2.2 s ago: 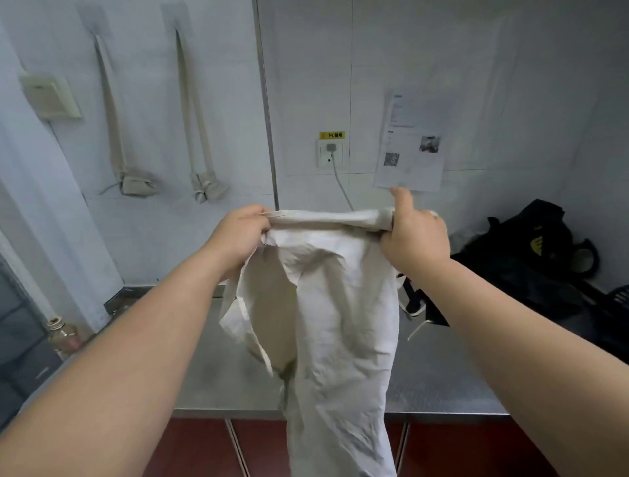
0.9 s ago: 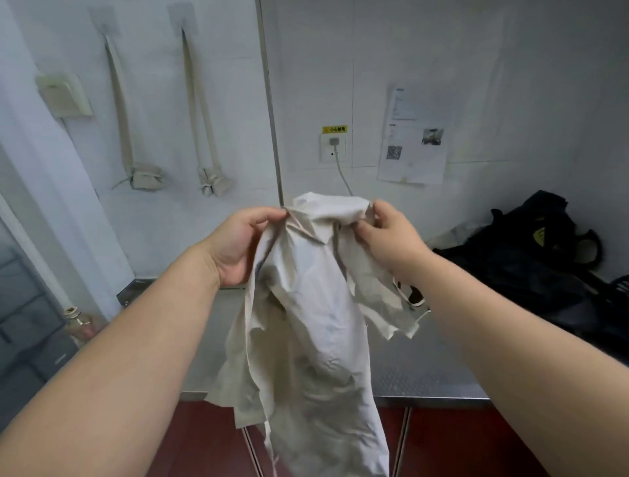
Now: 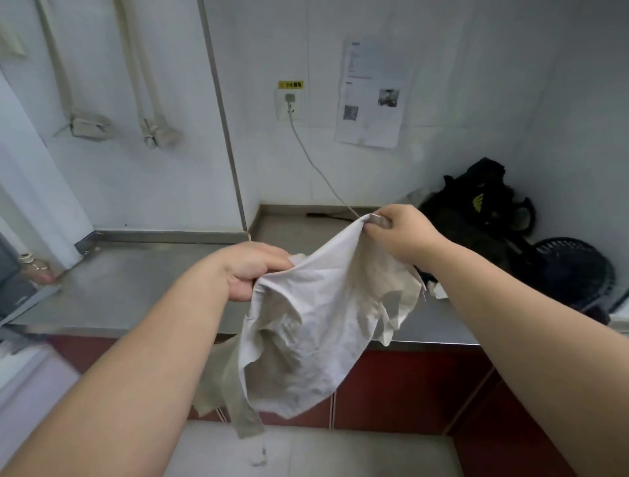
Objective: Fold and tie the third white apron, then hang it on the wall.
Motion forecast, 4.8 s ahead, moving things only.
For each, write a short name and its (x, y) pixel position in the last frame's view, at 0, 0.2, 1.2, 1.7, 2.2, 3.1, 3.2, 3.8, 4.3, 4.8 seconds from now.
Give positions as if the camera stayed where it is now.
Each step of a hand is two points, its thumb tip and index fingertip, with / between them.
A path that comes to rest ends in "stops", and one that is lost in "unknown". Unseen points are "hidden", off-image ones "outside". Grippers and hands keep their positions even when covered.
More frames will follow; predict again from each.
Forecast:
white apron with utensil print: (310, 325) (328, 341) (360, 334) (358, 304) (344, 288) (296, 244) (294, 259) (288, 278) (300, 279) (301, 275)
left hand: (297, 282)/(313, 274) (314, 272)/(325, 269) (268, 233)/(262, 236) (272, 208)/(281, 210) (275, 184)/(289, 178) (285, 201)/(279, 195) (276, 230)/(273, 226) (257, 253)/(258, 249) (295, 264)/(292, 252) (306, 261)/(305, 260)
right hand: (367, 220)/(369, 228) (371, 229)/(369, 223) (417, 229)/(400, 229) (418, 192)/(407, 180) (387, 172)/(378, 161) (310, 193)/(325, 170) (305, 220)/(313, 207) (292, 262)/(296, 255) (314, 262)/(321, 266) (312, 254)/(313, 254)

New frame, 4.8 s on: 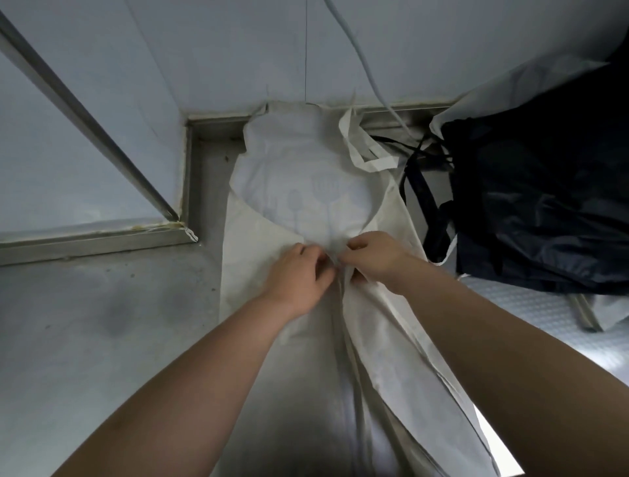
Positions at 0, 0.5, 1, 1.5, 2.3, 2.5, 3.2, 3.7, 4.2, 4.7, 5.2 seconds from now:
white apron with utensil print: (329, 310) (329, 311) (331, 316) (334, 319) (329, 320) (329, 322) (329, 311) (326, 284) (330, 300) (351, 354) (357, 370)
left hand: (330, 271)/(323, 259) (348, 278)/(323, 276) (321, 268)/(345, 245) (326, 276)/(330, 273) (315, 299)/(317, 292) (319, 307)/(314, 293) (319, 292)/(315, 269) (309, 256)/(304, 225) (301, 319)/(303, 293) (343, 471)/(334, 418) outside
right hand: (342, 257)/(350, 266) (345, 263)/(351, 278) (338, 279)/(326, 267) (395, 225)/(384, 237) (323, 282)/(344, 285) (329, 296)/(348, 304) (336, 295)/(328, 269) (323, 249)/(323, 222) (351, 322)/(351, 303) (414, 474)/(400, 407) outside/(424, 471)

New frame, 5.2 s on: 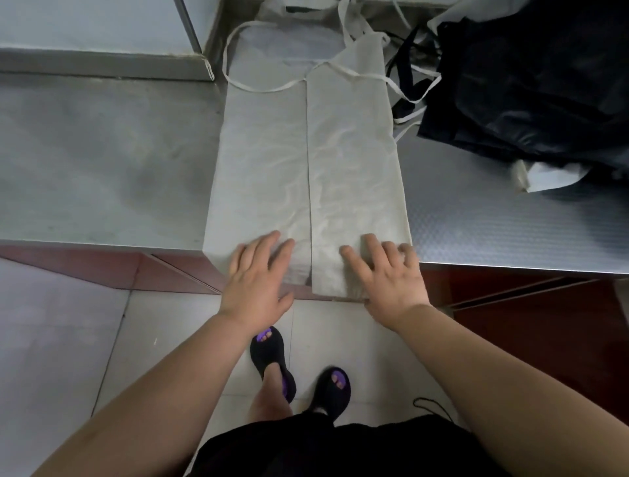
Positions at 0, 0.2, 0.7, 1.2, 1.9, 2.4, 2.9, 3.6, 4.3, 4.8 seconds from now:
white apron with utensil print: (308, 157) (309, 161) (311, 158) (307, 167) (304, 171) (302, 147) (300, 145) (300, 142) (299, 146) (300, 150)
left hand: (287, 301)/(284, 245) (293, 280)/(289, 248) (195, 240)/(209, 248) (217, 260)/(220, 265) (190, 284)/(210, 270) (192, 235)/(180, 266) (195, 219)/(197, 238) (261, 225)/(253, 194) (279, 234)/(273, 228) (278, 231)/(278, 228)
right hand: (361, 296)/(344, 241) (366, 258)/(385, 236) (410, 254)/(428, 261) (396, 277)/(396, 263) (387, 272)/(385, 273) (407, 227)/(408, 244) (379, 232)/(388, 253) (315, 233)/(337, 198) (314, 239)/(325, 253) (311, 235)/(321, 230)

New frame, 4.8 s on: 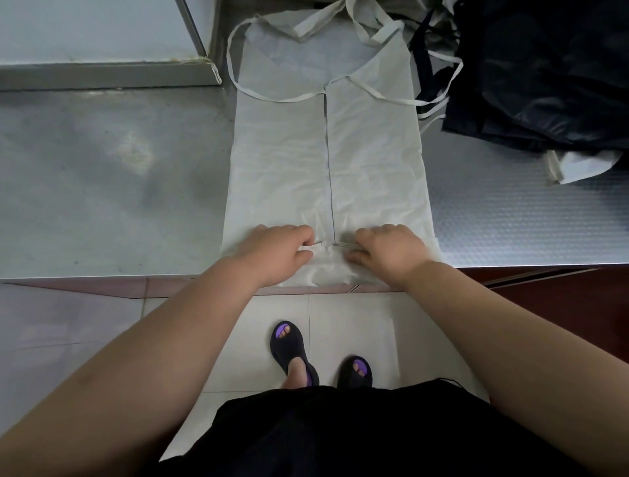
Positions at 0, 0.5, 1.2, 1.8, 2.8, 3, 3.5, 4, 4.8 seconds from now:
white apron with utensil print: (327, 157) (329, 161) (327, 140) (327, 139) (326, 123) (324, 124) (328, 116) (329, 99) (329, 105)
left hand: (312, 244)/(309, 239) (296, 307)/(312, 263) (276, 218)/(256, 227) (244, 210)/(235, 219) (246, 212)/(253, 206) (239, 194)/(240, 193) (230, 199)/(244, 182) (248, 178)/(252, 173) (271, 193)/(255, 160)
right hand: (345, 246)/(352, 237) (350, 295)/(348, 246) (378, 222)/(392, 227) (410, 213)/(420, 211) (387, 219)/(408, 191) (403, 218)/(415, 192) (408, 190)/(404, 174) (391, 173)/(408, 156) (381, 187)/(387, 143)

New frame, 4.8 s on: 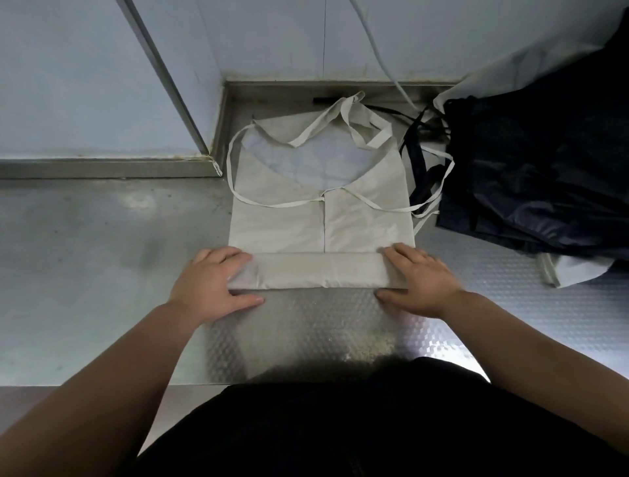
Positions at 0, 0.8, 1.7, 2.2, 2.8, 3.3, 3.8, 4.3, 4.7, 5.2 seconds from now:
white apron with utensil print: (323, 207) (324, 219) (322, 221) (319, 224) (321, 224) (318, 228) (317, 241) (315, 273) (323, 284) (319, 267)
left hand: (262, 299)/(250, 253) (236, 266)/(225, 256) (235, 253)/(230, 266) (229, 269)/(226, 266) (231, 250)/(230, 249) (231, 266)/(247, 248) (248, 276)/(248, 274) (242, 293)/(251, 271) (279, 278)/(270, 229) (258, 168)/(258, 168)
right hand: (375, 288)/(381, 241) (402, 268)/(415, 238) (397, 251)/(415, 232) (386, 251)/(395, 238) (397, 246)/(419, 271) (383, 256)/(383, 247) (383, 277)/(395, 265) (388, 290)/(398, 295) (389, 236)/(418, 241) (417, 129)/(419, 118)

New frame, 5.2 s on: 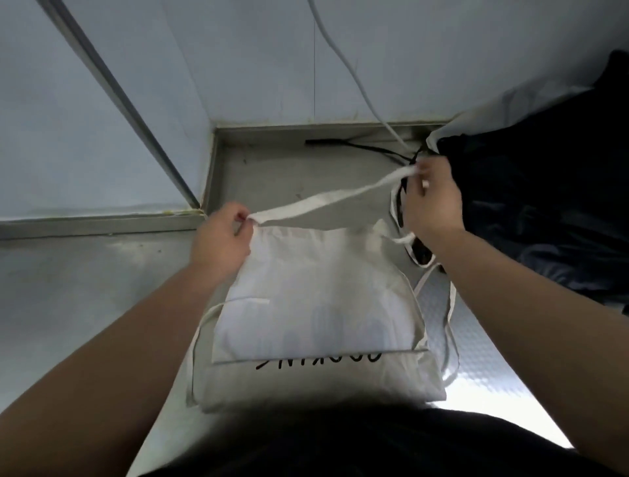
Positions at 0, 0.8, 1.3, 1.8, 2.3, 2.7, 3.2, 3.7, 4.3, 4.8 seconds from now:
white apron with utensil print: (319, 325) (314, 320) (314, 324) (320, 316) (323, 302) (323, 300) (328, 324) (326, 329) (329, 341) (328, 330)
left hand: (250, 220)/(251, 221) (166, 317)/(166, 314) (264, 374)/(276, 358) (279, 382)/(293, 345) (282, 327)/(285, 302) (290, 343)/(289, 313) (295, 335)/(294, 299) (292, 350)/(293, 335) (302, 383)/(297, 318) (289, 319)/(278, 306)
right hand: (413, 178)/(414, 165) (358, 302)/(354, 286) (358, 342)/(357, 342) (352, 368)/(359, 341) (372, 327)/(364, 292) (353, 332)/(377, 329) (347, 347)/(358, 321) (350, 346)/(363, 319) (344, 372)/(356, 307) (369, 321)/(363, 295)

